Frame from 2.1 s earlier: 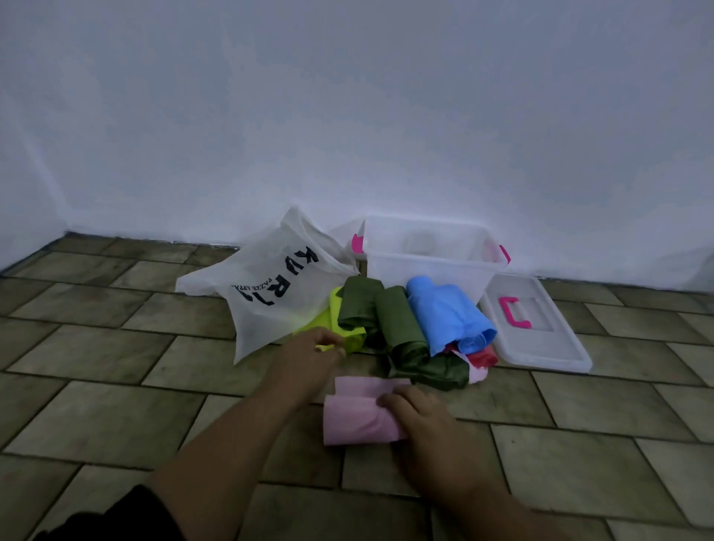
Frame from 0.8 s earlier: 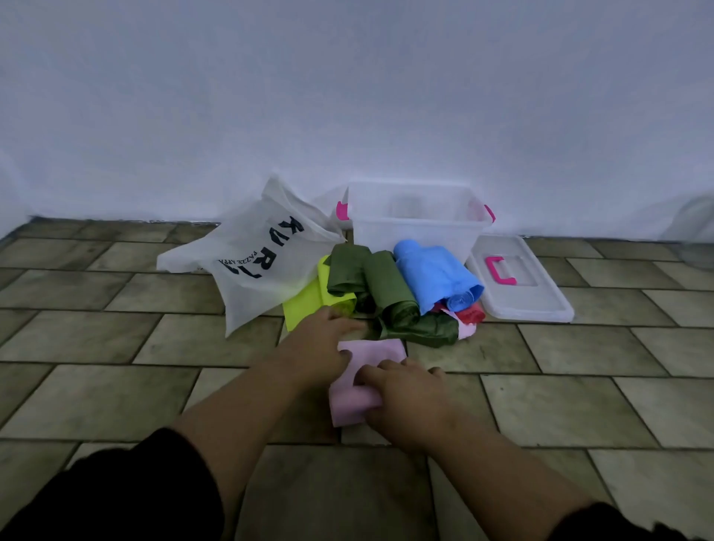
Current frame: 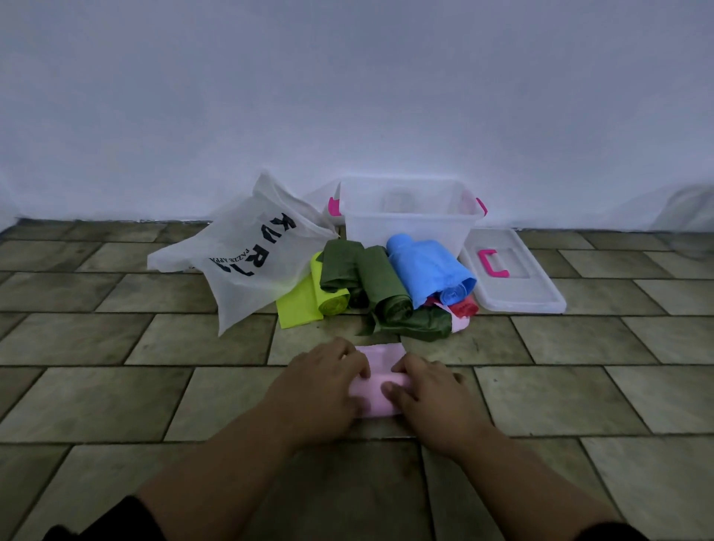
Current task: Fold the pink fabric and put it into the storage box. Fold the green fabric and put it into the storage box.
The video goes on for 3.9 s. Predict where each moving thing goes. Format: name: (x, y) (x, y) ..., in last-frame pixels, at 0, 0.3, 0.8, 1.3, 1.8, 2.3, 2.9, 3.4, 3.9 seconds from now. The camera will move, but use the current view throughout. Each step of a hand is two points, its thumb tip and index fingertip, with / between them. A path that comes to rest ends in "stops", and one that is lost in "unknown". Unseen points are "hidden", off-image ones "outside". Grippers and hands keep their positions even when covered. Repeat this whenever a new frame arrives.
pink fabric roll: (378, 383) (379, 386) (374, 376) (374, 372) (411, 171) (358, 209) stops
dark green fabric roll: (383, 283) (383, 283) (383, 283) (383, 283) (383, 283) (383, 283) (383, 283) (365, 271) (375, 370)
left hand: (367, 400)/(368, 368) (366, 397)/(368, 368) (378, 367)/(352, 356) (375, 340)/(362, 316) (371, 197)/(337, 185) (373, 211)/(340, 183) (372, 204)/(342, 175) (346, 378)/(340, 326) (335, 372)/(335, 328)
right hand: (385, 382)/(391, 373) (385, 387)/(386, 365) (372, 369)/(388, 356) (373, 382)/(378, 368) (412, 180)/(411, 179) (366, 222)/(368, 226) (388, 172)/(381, 172) (375, 293)/(378, 256) (391, 403)/(377, 351)

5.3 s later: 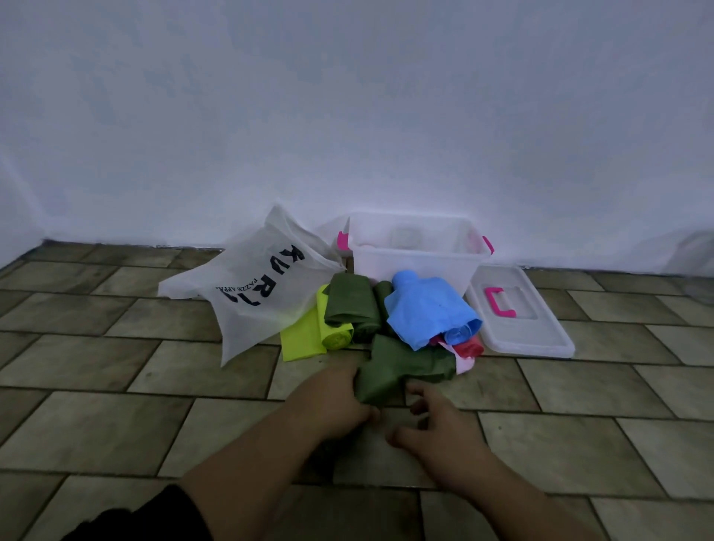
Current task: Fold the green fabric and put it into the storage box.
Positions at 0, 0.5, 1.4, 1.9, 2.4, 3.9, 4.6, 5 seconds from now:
dark green fabric roll: (368, 393) (350, 420) (370, 433) (372, 430) (374, 430) (392, 337) (388, 250) (384, 254)
left hand: (381, 408)/(364, 366) (366, 398)/(348, 379) (373, 356)/(387, 379) (381, 371)/(384, 392) (385, 408)/(393, 390) (393, 291)/(381, 276) (378, 248)/(347, 224) (378, 249)/(348, 225)
right hand: (385, 432)/(401, 382) (376, 431)/(380, 412) (374, 463)/(375, 406) (338, 461)/(369, 372) (367, 440)/(374, 395) (400, 348)/(409, 324) (402, 258)/(406, 258) (400, 265)/(401, 270)

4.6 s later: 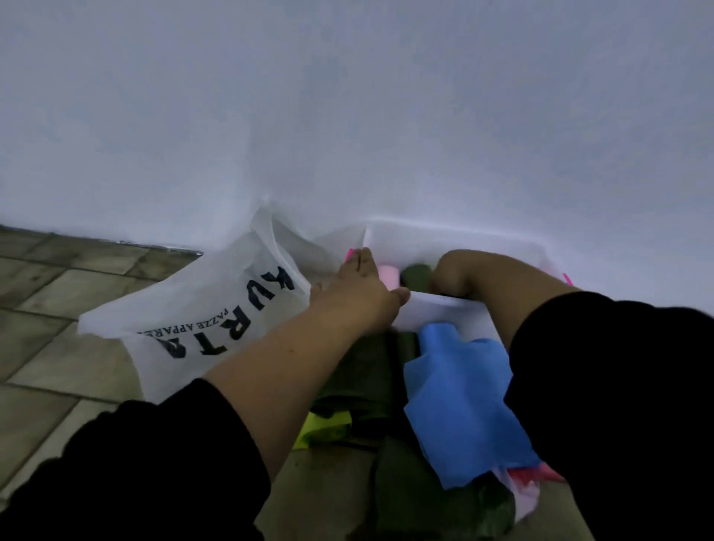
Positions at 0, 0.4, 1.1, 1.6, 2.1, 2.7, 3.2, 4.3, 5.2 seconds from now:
dark green fabric roll: (435, 496) (435, 496) (435, 496) outside (400, 521) outside outside outside outside
left hand: (403, 286)/(361, 241) (403, 286)/(362, 243) (366, 526)/(357, 461) outside/(343, 477) outside/(323, 533) (381, 489)/(397, 495) (403, 511)/(392, 497) outside/(392, 526) (390, 520)/(326, 460)
right hand: (437, 294)/(442, 295) (432, 300)/(433, 305) (508, 510)/(505, 508) outside outside/(440, 520) outside/(387, 538) outside/(377, 531) outside/(426, 530) outside

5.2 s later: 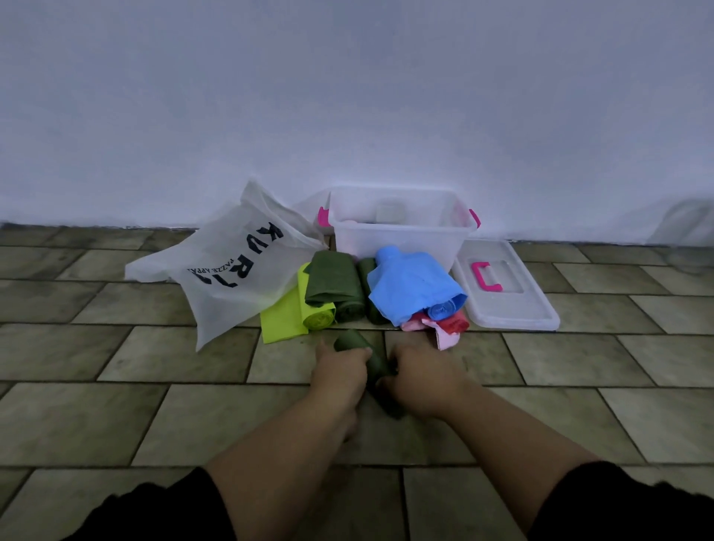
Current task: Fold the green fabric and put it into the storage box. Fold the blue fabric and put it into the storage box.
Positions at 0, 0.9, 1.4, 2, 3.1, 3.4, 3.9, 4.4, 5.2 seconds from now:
dark green fabric roll: (371, 371) (417, 192) (386, 225) stops
blue fabric roll: (417, 288) (417, 288) (417, 288) (417, 288) (410, 282) (393, 373) (401, 372) (414, 379) (412, 381)
left hand: (365, 348)/(321, 334) (372, 207)/(337, 191) (366, 217)/(335, 202) (368, 216)/(332, 196) (359, 393)/(347, 335) (318, 337)/(327, 313) (402, 330)/(400, 358) (395, 356)/(394, 348) (412, 354)/(411, 357)
right hand: (378, 376)/(396, 374) (423, 192)/(420, 193) (406, 240)/(404, 245) (397, 216)/(390, 218) (426, 298)/(424, 262) (404, 415)/(386, 368) (355, 402)/(375, 358) (383, 428)/(406, 399) (380, 429)/(401, 392)

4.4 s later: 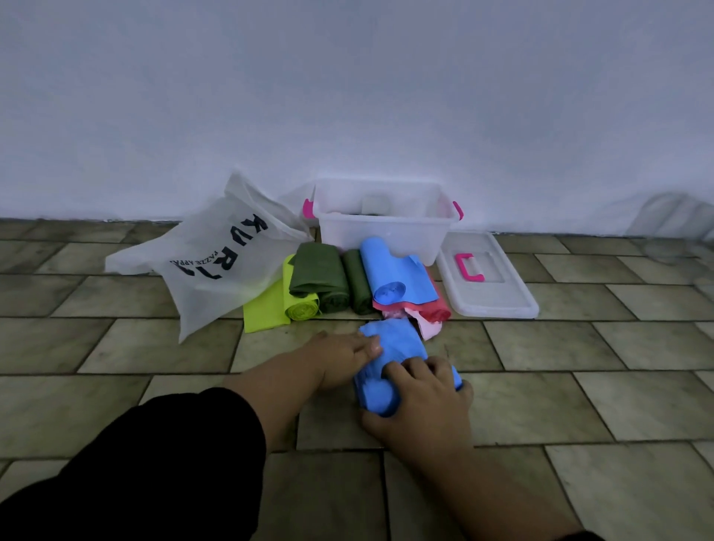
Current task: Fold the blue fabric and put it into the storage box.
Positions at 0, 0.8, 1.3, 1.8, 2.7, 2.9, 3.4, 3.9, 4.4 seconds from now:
blue fabric roll: (396, 366) (394, 368) (388, 372) (384, 359) (383, 346) (384, 354) (371, 330) (420, 165) (386, 213)
left hand: (377, 344)/(378, 337) (394, 342)/(394, 346) (390, 342)/(390, 339) (385, 378)/(386, 360) (357, 332)/(342, 305) (385, 348)/(387, 355) (382, 310)/(365, 304) (358, 203)/(318, 183) (352, 210)/(314, 192)
right hand: (365, 413)/(387, 385) (361, 414)/(382, 379) (387, 405)/(394, 362) (389, 386)/(399, 357) (400, 360)/(393, 329) (394, 355)/(395, 348) (374, 347)/(381, 334) (419, 173)/(438, 169) (404, 236)/(409, 239)

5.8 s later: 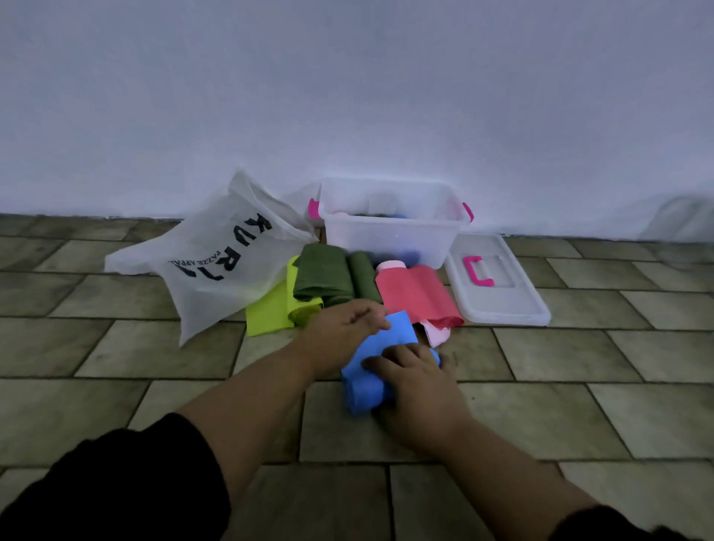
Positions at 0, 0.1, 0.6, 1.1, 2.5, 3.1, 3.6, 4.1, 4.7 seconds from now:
blue fabric roll: (379, 363) (384, 363) (384, 365) (383, 373) (373, 374) (420, 317) (423, 202) (414, 220) (417, 213)
left hand: (377, 316)/(385, 315) (389, 320)/(396, 332) (384, 329)/(388, 347) (386, 337)/(386, 334) (382, 341)/(365, 346) (385, 252)/(364, 214) (379, 246)/(352, 198) (378, 246)/(352, 195) (372, 246)/(353, 198)
right hand: (377, 400)/(362, 358) (358, 407)/(365, 361) (354, 409)/(364, 360) (405, 378)/(385, 364) (375, 380)/(386, 372) (414, 311)/(409, 291) (424, 194)/(434, 184) (422, 228)/(425, 230) (438, 197)/(429, 195)

